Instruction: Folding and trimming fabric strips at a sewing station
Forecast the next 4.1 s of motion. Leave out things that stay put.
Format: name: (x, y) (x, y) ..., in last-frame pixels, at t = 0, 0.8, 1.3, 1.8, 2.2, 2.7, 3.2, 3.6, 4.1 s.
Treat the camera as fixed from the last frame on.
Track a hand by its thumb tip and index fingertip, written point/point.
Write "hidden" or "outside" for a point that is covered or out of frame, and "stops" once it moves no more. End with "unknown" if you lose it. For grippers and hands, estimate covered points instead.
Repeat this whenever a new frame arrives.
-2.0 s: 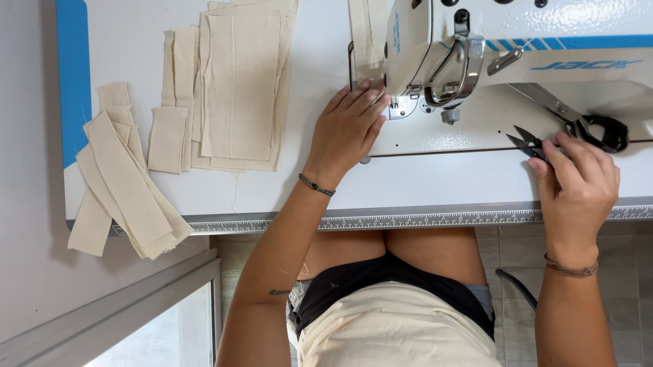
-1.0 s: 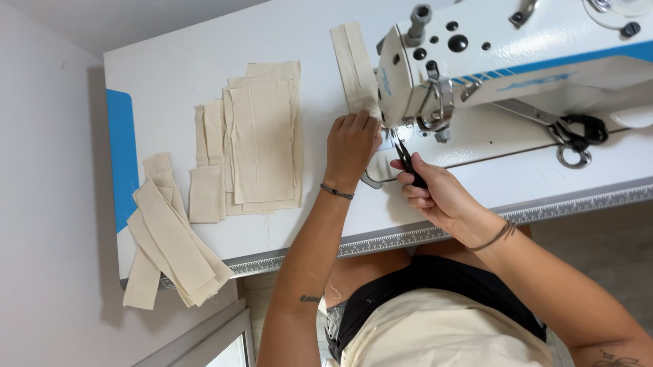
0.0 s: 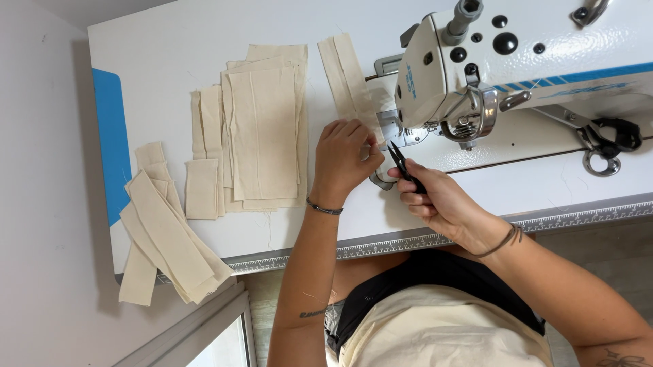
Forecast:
small black thread snips: (404, 168) (465, 158) (527, 169) stops
narrow folded cream fabric strip: (348, 84) (361, 144) (373, 199) (369, 250) (370, 241) (446, 271) (469, 280) (486, 277) (498, 291)
left hand: (374, 147)/(371, 146) (392, 211)/(385, 206) (395, 267)/(404, 256) (360, 309)/(369, 300) (288, 249)/(249, 235) (444, 258)/(430, 269) (455, 260)/(448, 273) (467, 258)/(471, 259) (486, 287)/(487, 266)
right hand: (408, 160)/(394, 175) (461, 168)/(474, 152) (397, 265)/(368, 228) (389, 265)/(359, 208) (436, 226)/(434, 221) (539, 181)/(536, 180) (601, 153)/(603, 131) (553, 272)/(529, 216) (515, 274)/(528, 262)

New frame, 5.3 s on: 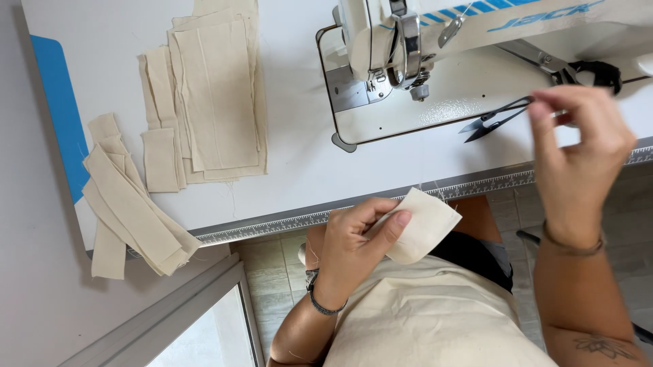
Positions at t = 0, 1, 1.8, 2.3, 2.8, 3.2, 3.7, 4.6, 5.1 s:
large tailor's scissors: (552, 64) (479, 221) (452, 239) (452, 233) (490, 214) (489, 216) (489, 219) (407, 186) (369, 187)
narrow folded cream fabric strip: (418, 226) (400, 232) (395, 240) (390, 239) (386, 230) (384, 230) (384, 231) (328, 200) (353, 221)
left hand: (405, 215)/(400, 219) (393, 206)/(386, 217) (386, 214)/(385, 219) (378, 211)/(371, 224) (371, 214)/(373, 213) (366, 214)/(369, 211) (363, 211)/(363, 210) (247, 188)/(256, 175) (389, 234)/(374, 203)
right hand: (533, 98)/(536, 98) (511, 277)/(509, 258) (480, 299)/(502, 269) (496, 295)/(491, 263) (493, 288)/(545, 227) (492, 281)/(553, 236) (494, 275)/(558, 243) (404, 223)/(422, 207) (384, 219)/(396, 203)

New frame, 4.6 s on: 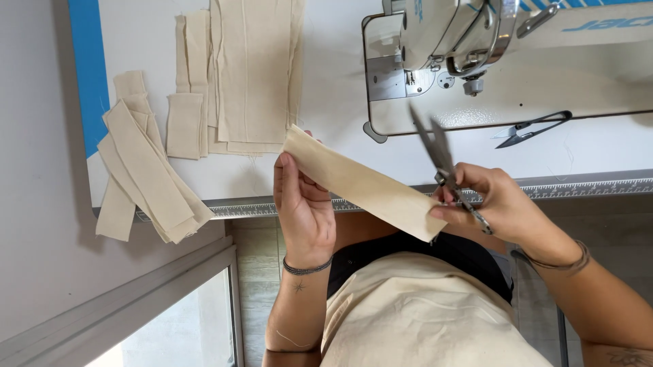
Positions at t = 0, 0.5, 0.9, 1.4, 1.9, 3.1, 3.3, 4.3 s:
large tailor's scissors: (448, 178) (422, 173) (461, 212) (468, 218) (469, 216) (627, 112) stops
narrow folded cream fabric strip: (362, 183) (390, 203) (374, 195) (392, 202) (398, 202) (366, 179) (364, 177) (253, 177)
left hand: (284, 160)/(293, 148) (428, 223)/(412, 191) (376, 189)/(368, 199) (399, 193)/(378, 208) (404, 194)/(388, 205) (326, 165)/(353, 152) (319, 165)/(348, 149) (219, 171)/(238, 184)
right hand: (434, 217)/(455, 204) (427, 207)/(440, 192) (497, 277)/(484, 238) (490, 287)/(509, 248) (485, 277)/(513, 244) unknown

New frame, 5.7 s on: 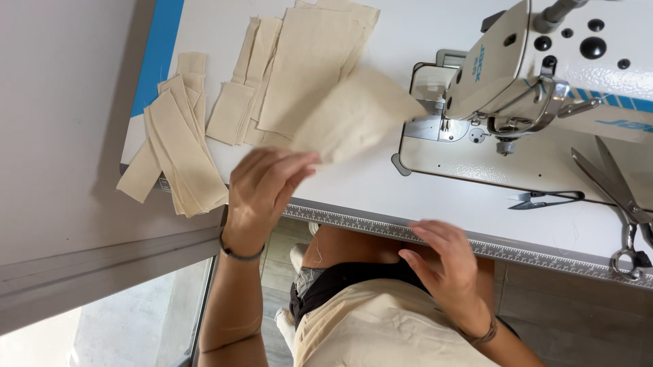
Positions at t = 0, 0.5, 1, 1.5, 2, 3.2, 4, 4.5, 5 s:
wide cream fabric piece: (352, 117) (352, 275) (438, 234) (455, 195) (426, 191) (426, 185) (430, 179) (419, 207) (415, 198)
left hand: (313, 168)/(310, 158) (372, 226)/(392, 219) (410, 190)/(406, 191) (403, 240)/(393, 223) (383, 218)/(370, 213) (383, 187)/(344, 190) (411, 224)/(430, 207) (435, 206)/(431, 177) (440, 184)/(438, 153)
right hand: (399, 253)/(416, 234) (399, 265)/(389, 221) (447, 225)/(447, 203) (479, 235)/(475, 230) (470, 229)/(475, 225) (474, 205)/(492, 215) (467, 188)/(482, 178) (433, 184)/(437, 153) (440, 173)/(441, 145)

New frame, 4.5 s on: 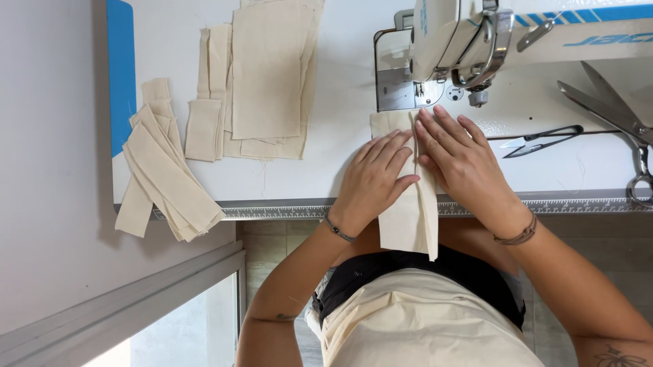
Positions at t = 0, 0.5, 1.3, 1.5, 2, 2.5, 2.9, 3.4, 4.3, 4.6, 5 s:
wide cream fabric piece: (406, 183) (402, 175) (400, 163) (397, 168) (392, 171) (394, 170) (393, 168) (396, 168) (396, 159) stops
left hand: (423, 178)/(413, 149) (424, 155)/(415, 124) (417, 139)/(417, 107) (419, 148)/(410, 102) (418, 148)/(411, 107) (411, 148)/(412, 106) (413, 151)/(414, 111) (415, 153)/(418, 110) (415, 142)/(415, 97) (415, 143)/(416, 97) (427, 191)/(424, 139)
right hand: (416, 156)/(413, 123) (421, 143)/(415, 114) (417, 135)/(415, 107) (416, 139)/(410, 109) (416, 142)/(414, 117) (415, 146)/(417, 118) (417, 153)/(414, 122) (418, 151)/(419, 128) (419, 141)/(418, 116) (419, 142)/(411, 125) (433, 190)/(424, 176)

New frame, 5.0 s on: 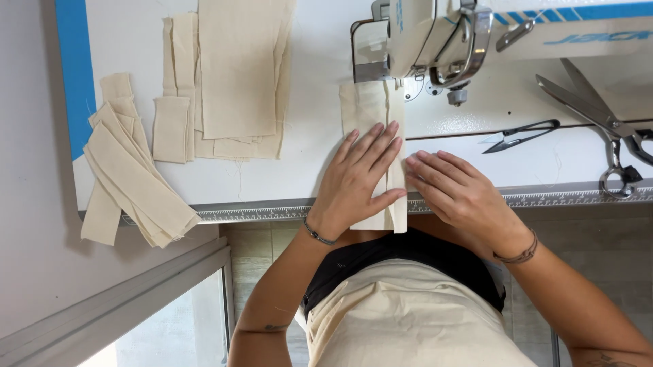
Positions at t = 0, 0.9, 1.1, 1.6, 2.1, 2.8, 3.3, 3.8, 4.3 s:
left hand: (408, 190)/(405, 138) (369, 204)/(363, 164) (369, 204)/(363, 164) (409, 161)/(407, 132) (413, 151)/(405, 103) (413, 151)/(410, 100) (413, 150)/(410, 99) (412, 147)/(410, 99) (410, 144)/(409, 99)
right hand: (414, 190)/(404, 176) (400, 227)/(398, 224) (402, 228)/(402, 225) (403, 230)/(402, 225) (403, 229)/(405, 224) (401, 225)/(402, 223) (402, 224)/(402, 222) (468, 211)/(481, 177) (606, 129)/outside

